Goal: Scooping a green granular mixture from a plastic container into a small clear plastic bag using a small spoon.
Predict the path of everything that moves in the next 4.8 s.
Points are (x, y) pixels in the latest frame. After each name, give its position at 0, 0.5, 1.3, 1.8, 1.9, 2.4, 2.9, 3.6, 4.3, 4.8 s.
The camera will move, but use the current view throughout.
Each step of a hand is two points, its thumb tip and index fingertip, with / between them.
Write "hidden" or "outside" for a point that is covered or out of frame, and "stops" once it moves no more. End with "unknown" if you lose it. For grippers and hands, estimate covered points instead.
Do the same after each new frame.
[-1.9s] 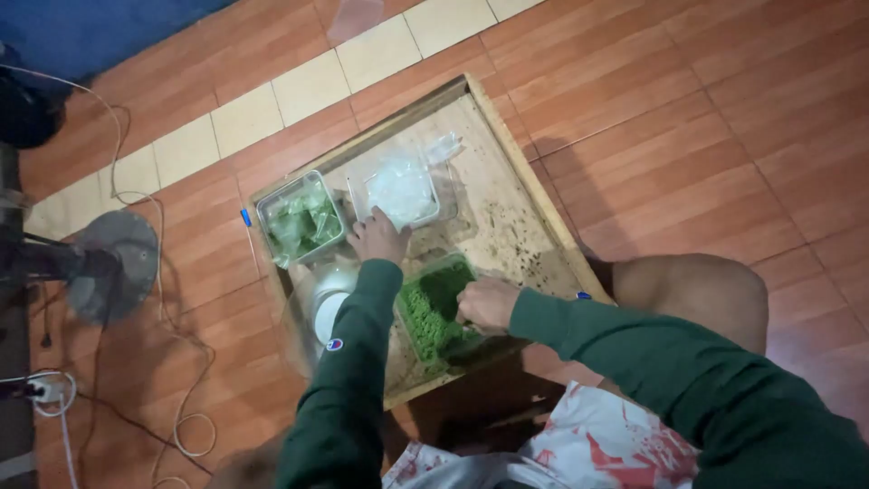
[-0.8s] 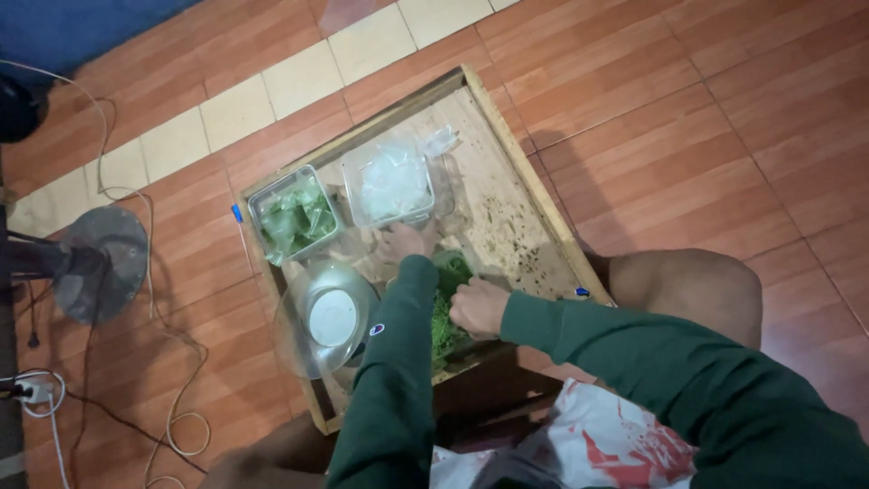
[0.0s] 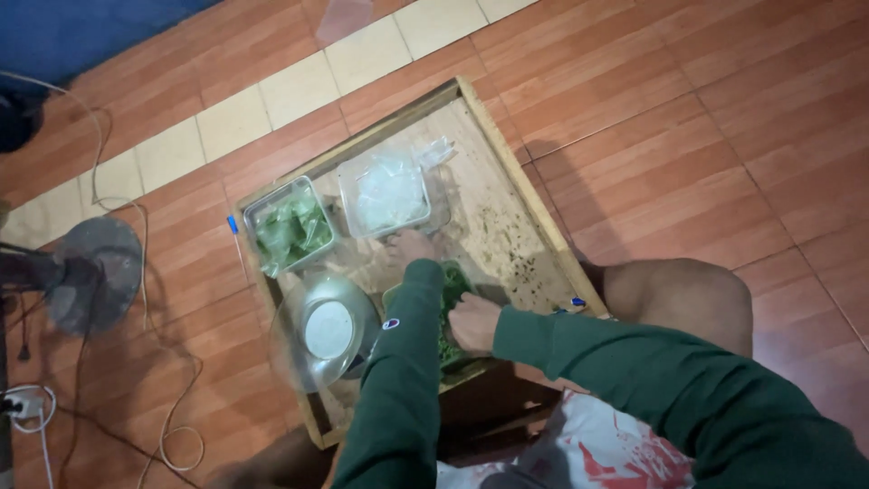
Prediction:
small green plastic spoon: hidden hidden hidden hidden hidden (419, 320) (420, 315) (422, 309) (424, 299) (409, 282)
small clear plastic zip bag: hidden hidden (318, 332) (346, 335) (344, 329) (320, 321) (330, 324) (332, 333) (337, 334) (367, 339)
left hand: (439, 235)/(402, 237) (428, 239)/(424, 246) (343, 336)/(323, 301) (364, 327)/(349, 288) (368, 328)/(347, 285) (334, 313)/(301, 275) (347, 314)/(310, 277) (350, 323)/(321, 285) (355, 326)/(324, 287) (380, 341)/(351, 286)
right hand: (449, 333)/(469, 331) (449, 334)/(468, 335) (468, 310)/(442, 304) (448, 340)/(445, 328) (442, 341)/(442, 331) (409, 323)/(408, 320) (424, 353)/(413, 344) (416, 306)/(422, 307) (418, 301)/(432, 306) (407, 269)/(408, 281)

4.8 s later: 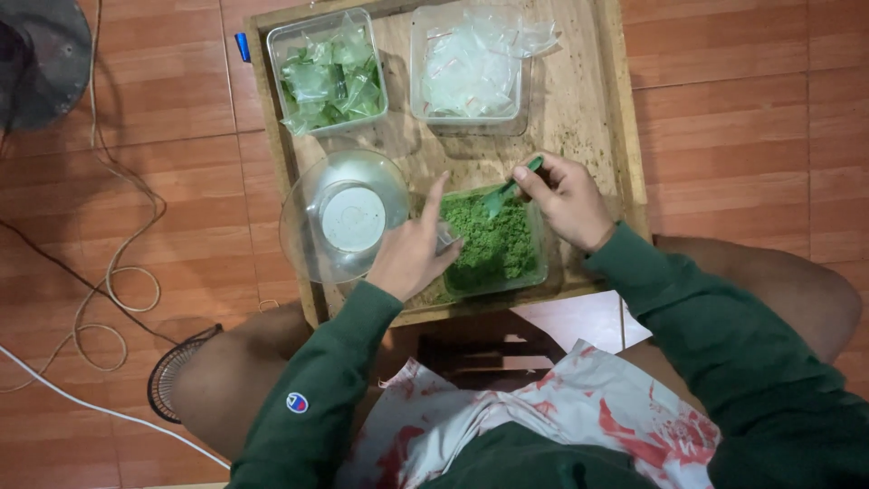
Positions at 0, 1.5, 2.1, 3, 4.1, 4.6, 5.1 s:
small green plastic spoon: (511, 187) (516, 158) (508, 171) (505, 228) (502, 244) (506, 209) (505, 220)
small clear plastic zip bag: (444, 238) (434, 201) (415, 204) (416, 187) (400, 182) (408, 182) (387, 182)
left hand: (455, 244)/(441, 172) (455, 225)/(413, 143) (451, 217)/(427, 161) (438, 204)/(432, 190) (424, 193)/(406, 158) (432, 204)/(396, 167) (410, 189)/(389, 149)
right hand: (514, 172)/(510, 185) (538, 149)/(522, 146) (522, 164)/(511, 157) (499, 228)/(496, 224) (500, 246)/(496, 240) (506, 215)/(499, 201) (501, 220)/(501, 211)

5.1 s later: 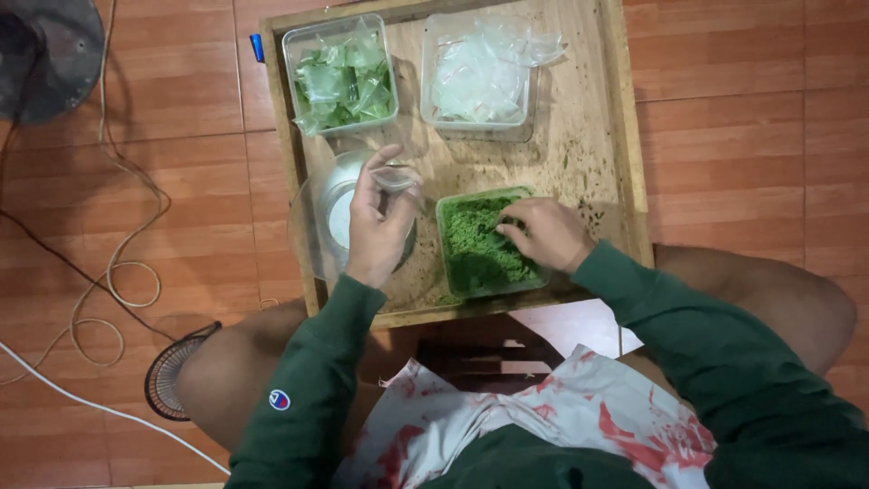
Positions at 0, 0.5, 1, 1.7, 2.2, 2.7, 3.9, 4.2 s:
small green plastic spoon: (506, 224) (499, 229) (499, 231) (485, 222) (521, 172) (514, 180) (509, 187) (506, 190)
small clear plastic zip bag: (395, 181) (400, 192) (414, 197) (457, 222) (439, 211) (412, 202) (430, 208) (426, 179)
left hand: (417, 188)/(398, 148) (430, 188)/(421, 167) (448, 201)/(430, 167) (472, 241)/(459, 196) (445, 248)/(450, 168) (427, 231)/(408, 131) (454, 217)/(411, 146) (438, 202)/(401, 146)
right hand: (503, 223)/(502, 215) (497, 219)/(495, 216) (499, 222)/(498, 217) (486, 228)/(478, 219) (541, 166)/(534, 160) (530, 172)/(524, 164) (520, 178)/(515, 176) (518, 182)/(513, 178)

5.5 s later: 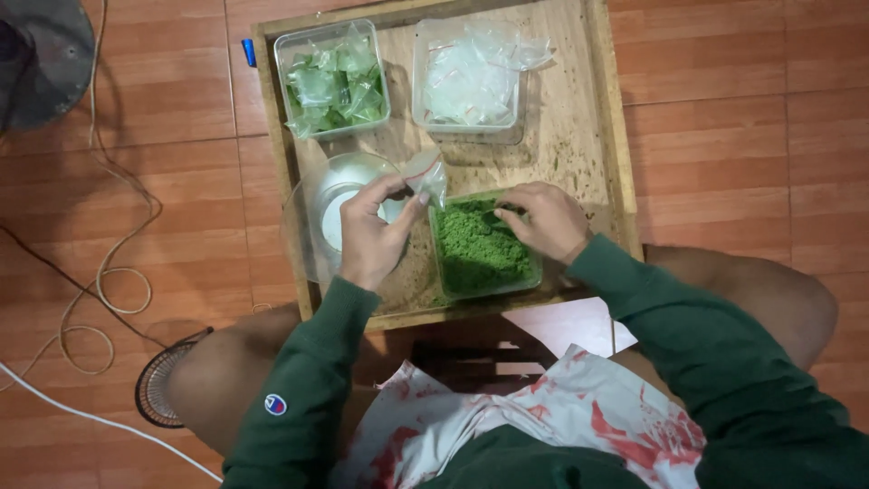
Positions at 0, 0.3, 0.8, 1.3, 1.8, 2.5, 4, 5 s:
small green plastic spoon: (506, 209) (504, 221) (501, 219) (499, 215) (497, 217) (502, 192) (498, 197) (494, 242)
small clear plastic zip bag: (425, 178) (426, 182) (433, 179) (424, 185) (419, 181) (434, 228) (455, 223) (436, 224)
left hand: (426, 196)/(418, 188) (419, 193)/(413, 189) (414, 189)/(415, 175) (425, 193)/(409, 168) (434, 203)/(403, 142) (454, 235)/(449, 225) (459, 223)/(469, 216) (452, 223)/(464, 207)
right hand: (505, 210)/(499, 200) (498, 222)/(493, 216) (498, 220)/(493, 213) (494, 218)/(493, 212) (498, 210)/(496, 206) (513, 184)/(511, 180) (511, 192)/(505, 187) (495, 248)/(494, 240)

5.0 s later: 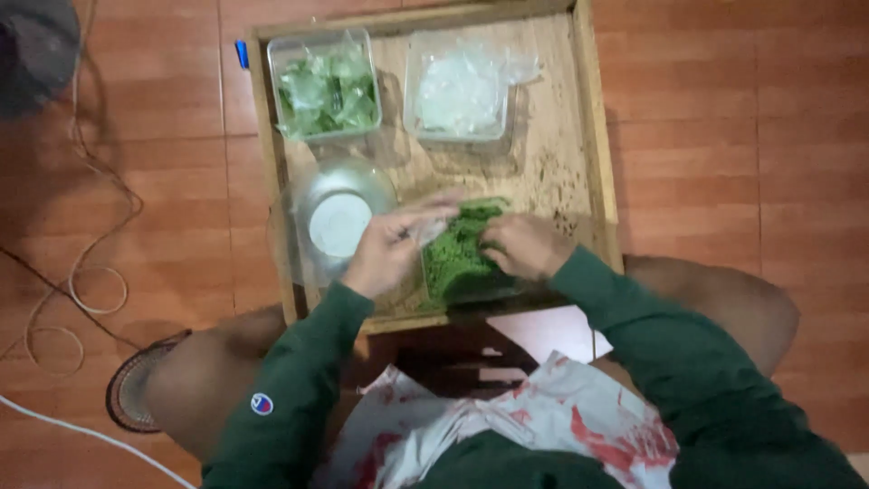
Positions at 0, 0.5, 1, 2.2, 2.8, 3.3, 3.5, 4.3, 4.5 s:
small green plastic spoon: (487, 244) (492, 232) (494, 228) (493, 229) (493, 229) (500, 211) (500, 208) stops
small clear plastic zip bag: (432, 227) (424, 209) (421, 194) (418, 202) (417, 199) (404, 184) (418, 191) (412, 192) (404, 196)
left hand: (447, 226)/(459, 210) (434, 216)/(434, 174) (435, 210)/(423, 179) (436, 209)/(422, 167) (439, 212)/(426, 189) (427, 199)/(431, 169) (430, 201)/(443, 190) (422, 193)/(429, 171) (436, 204)/(424, 179)
right hand: (489, 251)/(487, 243) (488, 233)/(485, 223) (491, 233)/(490, 223) (492, 231)/(488, 221) (492, 233)/(488, 223) (499, 212)/(498, 202) (500, 206)/(500, 200) (502, 203)/(498, 193) (497, 207)/(493, 196)

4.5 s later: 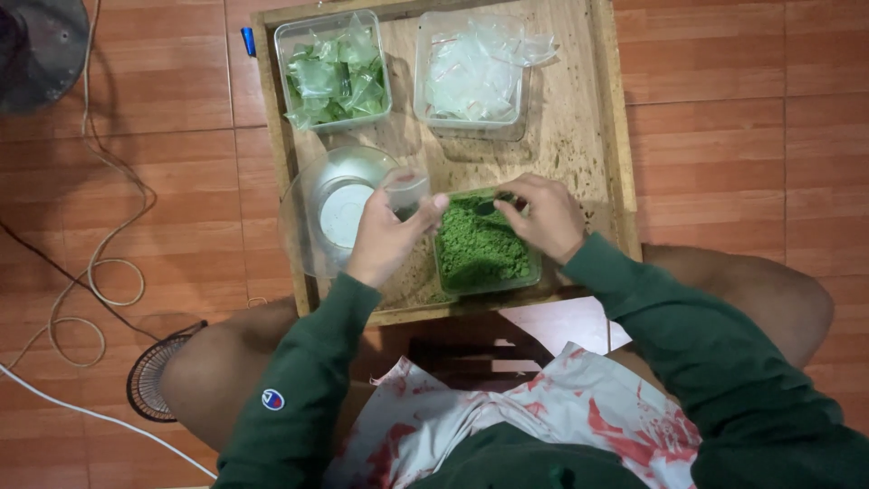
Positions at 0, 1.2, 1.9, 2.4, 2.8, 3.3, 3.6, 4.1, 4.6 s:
small green plastic spoon: (498, 205) (492, 209) (489, 223) (489, 230) (495, 218) (488, 238) (496, 218) (512, 173) (516, 167)
small clear plastic zip bag: (407, 192) (403, 209) (409, 211) (403, 209) (408, 192) (428, 196) (438, 212) (441, 212) (447, 207)
left hand: (440, 200)/(428, 174) (436, 202)/(416, 201) (448, 202)/(448, 199) (455, 214)/(423, 216) (444, 196)/(420, 153) (439, 205)/(444, 158) (455, 224)/(460, 193) (457, 224)/(444, 197) (458, 222)/(456, 181)
right hand: (502, 202)/(498, 191) (500, 214)/(497, 200) (487, 226)/(481, 216) (483, 233)/(478, 229) (494, 206)/(492, 204) (484, 229)/(481, 229) (495, 209)/(495, 207) (532, 156)/(522, 154) (534, 164)/(524, 158)

